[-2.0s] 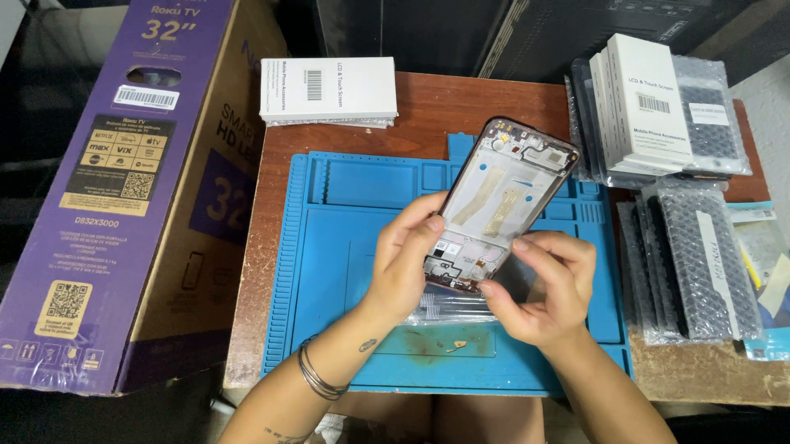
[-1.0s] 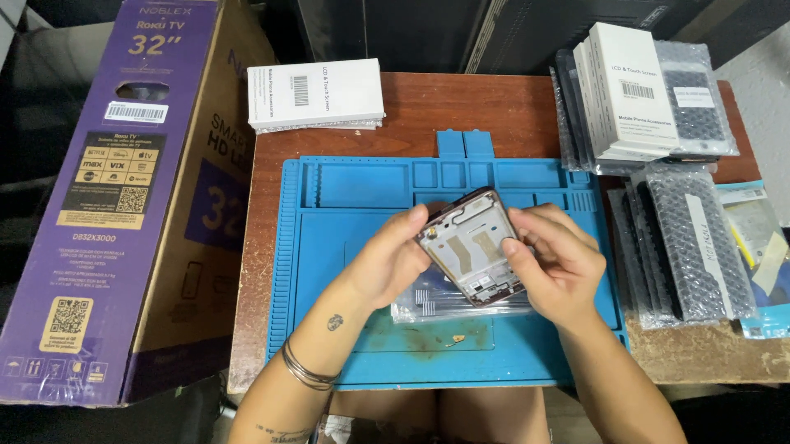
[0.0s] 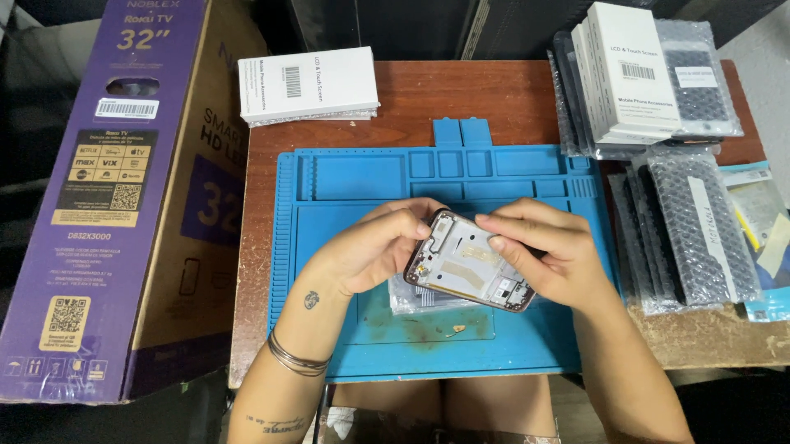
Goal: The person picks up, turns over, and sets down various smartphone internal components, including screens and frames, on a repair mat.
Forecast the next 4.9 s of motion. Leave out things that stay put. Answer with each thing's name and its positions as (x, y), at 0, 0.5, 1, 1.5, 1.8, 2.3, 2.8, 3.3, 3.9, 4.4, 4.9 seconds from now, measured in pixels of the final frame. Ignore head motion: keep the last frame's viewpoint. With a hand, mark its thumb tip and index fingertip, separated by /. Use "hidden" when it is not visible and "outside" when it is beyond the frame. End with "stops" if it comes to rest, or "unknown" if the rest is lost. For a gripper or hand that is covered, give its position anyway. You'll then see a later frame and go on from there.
phone screen assembly with silver inner frame: (473, 260) (465, 263) (474, 242) (471, 241) (472, 239) (471, 241) (469, 239) (469, 239) (470, 239) (467, 230) (459, 229)
left hand: (431, 229)/(453, 221) (418, 254)/(452, 229) (466, 233)/(439, 211) (448, 224)/(444, 201) (457, 231)/(448, 202) (447, 219)/(441, 189) (445, 224)/(439, 193) (444, 225)/(444, 189) (445, 226)/(448, 196) (456, 224)/(444, 174) (428, 198)/(423, 166)
right hand: (495, 238)/(483, 222) (486, 239)/(468, 227) (493, 221)/(474, 208) (494, 218)/(477, 207) (494, 220)/(477, 209) (491, 220)/(475, 208) (491, 220)/(473, 208) (493, 220)/(475, 207) (493, 217)/(475, 205) (494, 216)/(483, 203) (476, 238)/(481, 200)

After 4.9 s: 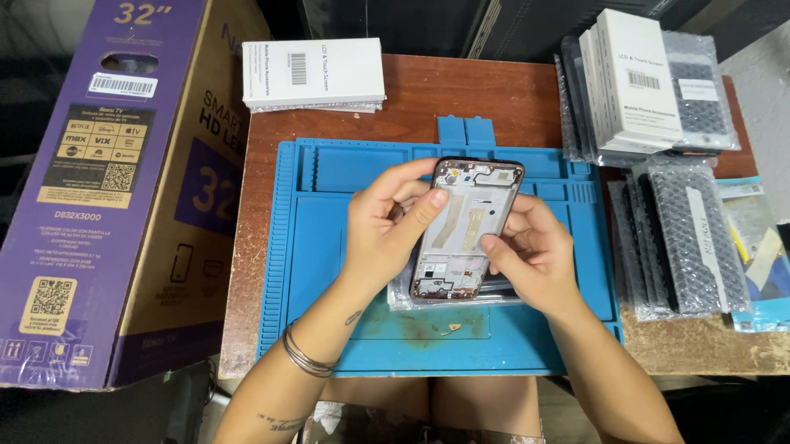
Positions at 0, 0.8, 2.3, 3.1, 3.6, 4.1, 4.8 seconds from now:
phone screen assembly with silver inner frame: (465, 228) (454, 233) (458, 235) (449, 240) (502, 196) (489, 172) (496, 157)
left hand: (436, 196)/(433, 163) (430, 198)/(429, 190) (428, 191)/(435, 177) (432, 189)/(440, 167) (455, 212)/(466, 169) (442, 198)/(444, 153) (467, 233)/(444, 142)
right hand: (481, 238)/(488, 200) (469, 246)/(473, 216) (479, 251)/(480, 203) (469, 259)/(472, 212) (533, 214)/(546, 166) (510, 237)/(527, 170) (515, 232)/(533, 173)

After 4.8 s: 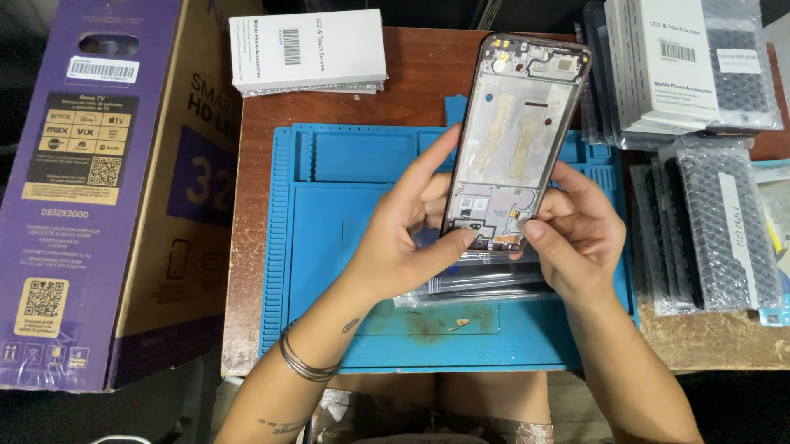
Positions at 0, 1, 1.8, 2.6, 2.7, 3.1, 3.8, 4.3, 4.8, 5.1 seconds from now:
phone screen assembly with silver inner frame: (512, 146) (518, 146) (540, 132) (557, 125) (555, 128) (538, 133) (692, 109) (648, 115) (595, 156) (584, 169)
clear plastic sleeve with white sticker: (475, 264) (475, 264) (475, 264) (475, 264) (475, 264) (475, 264) (496, 216) (497, 245) (499, 308) (388, 214)
left hand: (479, 232)/(454, 129) (450, 234)/(458, 129) (470, 218)/(445, 127) (456, 213)/(465, 164) (457, 212)/(468, 161) (452, 203)/(466, 158) (452, 246)/(467, 150) (470, 236)/(476, 160) (543, 293)/(470, 188) (438, 198)/(395, 122)
right hand: (532, 227)/(553, 161) (539, 230)/(558, 161) (535, 224)/(568, 171) (547, 224)/(582, 178) (546, 226)/(584, 176) (532, 213)/(571, 161) (623, 151)/(662, 130) (595, 154)/(623, 133) (547, 181)/(570, 163) (533, 196)/(555, 169)

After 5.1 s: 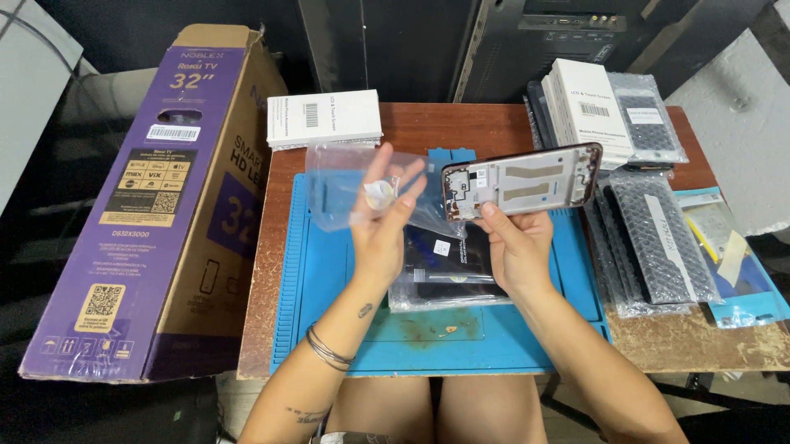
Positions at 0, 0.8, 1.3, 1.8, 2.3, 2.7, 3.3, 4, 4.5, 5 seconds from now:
phone screen assembly with silver inner frame: (521, 181) (533, 171) (531, 155) (541, 158) (527, 197) (522, 224) (475, 245) (474, 195) (445, 224) (430, 239)
clear plastic sleeve with white sticker: (377, 191) (406, 189) (406, 225) (413, 250) (408, 244) (411, 252) (412, 263) (425, 242) stops
left hand: (414, 195)/(383, 147) (409, 188)/(398, 196) (410, 215)/(398, 223) (416, 251)/(394, 254) (411, 246)/(388, 251) (413, 251)/(397, 254) (414, 254)/(410, 249) (420, 234)/(425, 224) (419, 230)/(426, 223) (423, 228)/(430, 222)
right hand: (488, 203)/(502, 185) (560, 220)/(539, 140) (525, 201)/(566, 149) (558, 190)/(606, 170) (557, 192)/(602, 176) (546, 216)/(577, 187) (510, 221)/(533, 186) (505, 231)/(556, 160) (481, 254)/(514, 191) (470, 256)/(488, 208)

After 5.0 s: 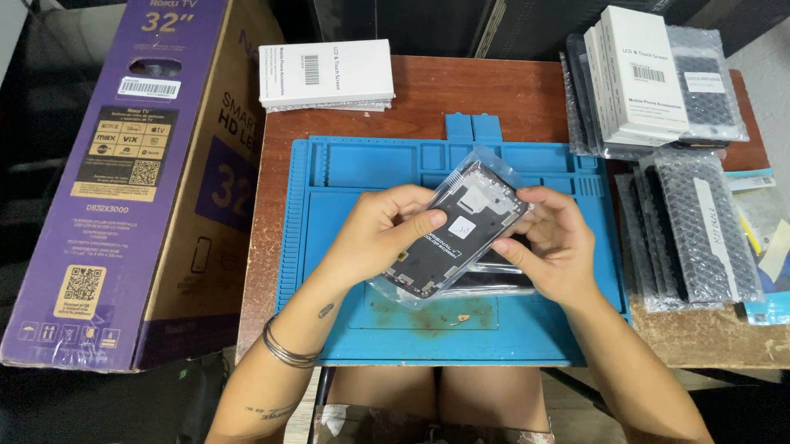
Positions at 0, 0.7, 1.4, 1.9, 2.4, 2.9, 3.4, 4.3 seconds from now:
phone screen assembly with silver inner frame: (453, 229) (453, 235) (484, 224) (515, 71) (455, 80) stops
clear plastic sleeve with white sticker: (453, 229) (456, 233) (486, 220) (515, 72) (458, 80) stops
black phone screen: (491, 261) (491, 261) (491, 261) (491, 261) (491, 261) (456, 226) (506, 155) (499, 159)
clear plastic sleeve with blue marking: (491, 264) (491, 264) (491, 264) (491, 264) (491, 264) (453, 226) (502, 155) (494, 161)
left hand: (446, 218)/(454, 211) (454, 224)/(461, 215) (454, 250)/(464, 212) (405, 145)/(406, 151) (410, 156)/(410, 165) (425, 157)/(422, 168) (439, 158)/(443, 149) (440, 172)/(438, 164)
right hand: (496, 248)/(522, 194) (491, 239)/(521, 198) (534, 202)/(556, 187) (571, 79)/(605, 65) (477, 86)/(533, 67) (489, 282)/(476, 191) (497, 206)/(517, 133) (482, 202)/(512, 131)

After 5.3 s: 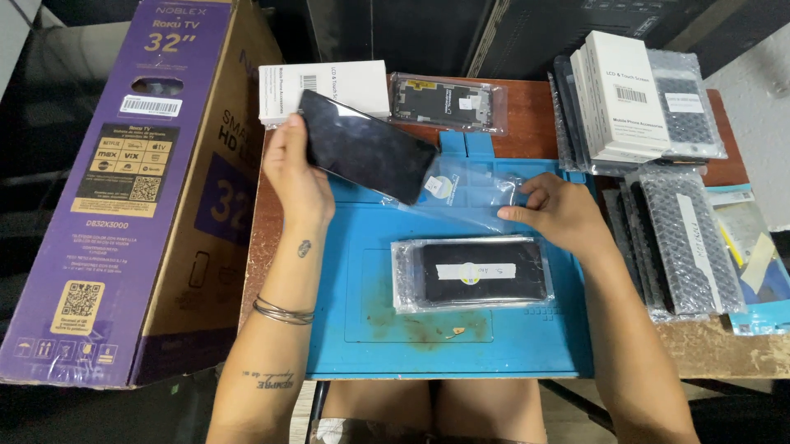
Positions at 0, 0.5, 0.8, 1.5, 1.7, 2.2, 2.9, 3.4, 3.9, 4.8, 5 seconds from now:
black phone screen: (365, 147) (440, 220) (460, 193) (599, 114) (583, 119) (551, 138) (493, 185) (491, 189) (495, 180) (484, 198) (488, 203)
clear plastic sleeve with blue marking: (469, 195) (443, 156) stops
left hand: (284, 118)/(300, 120) (418, 160)/(419, 152) (436, 178)/(435, 143) (416, 172)/(403, 116) (426, 176)/(416, 123) (427, 177)/(424, 128) (448, 205)/(454, 177) (450, 207)/(456, 175) (449, 194)/(460, 158) (457, 205)/(470, 183) (463, 217)/(481, 211)
right hand: (502, 213)/(526, 200) (478, 245)/(469, 225) (487, 223)/(481, 215) (583, 168)/(589, 159) (573, 170)/(579, 158) (549, 182)/(556, 169) (535, 194)/(512, 196) (532, 195)/(518, 210) (526, 199)/(513, 201) (514, 195)/(515, 190) (517, 192)/(513, 192)

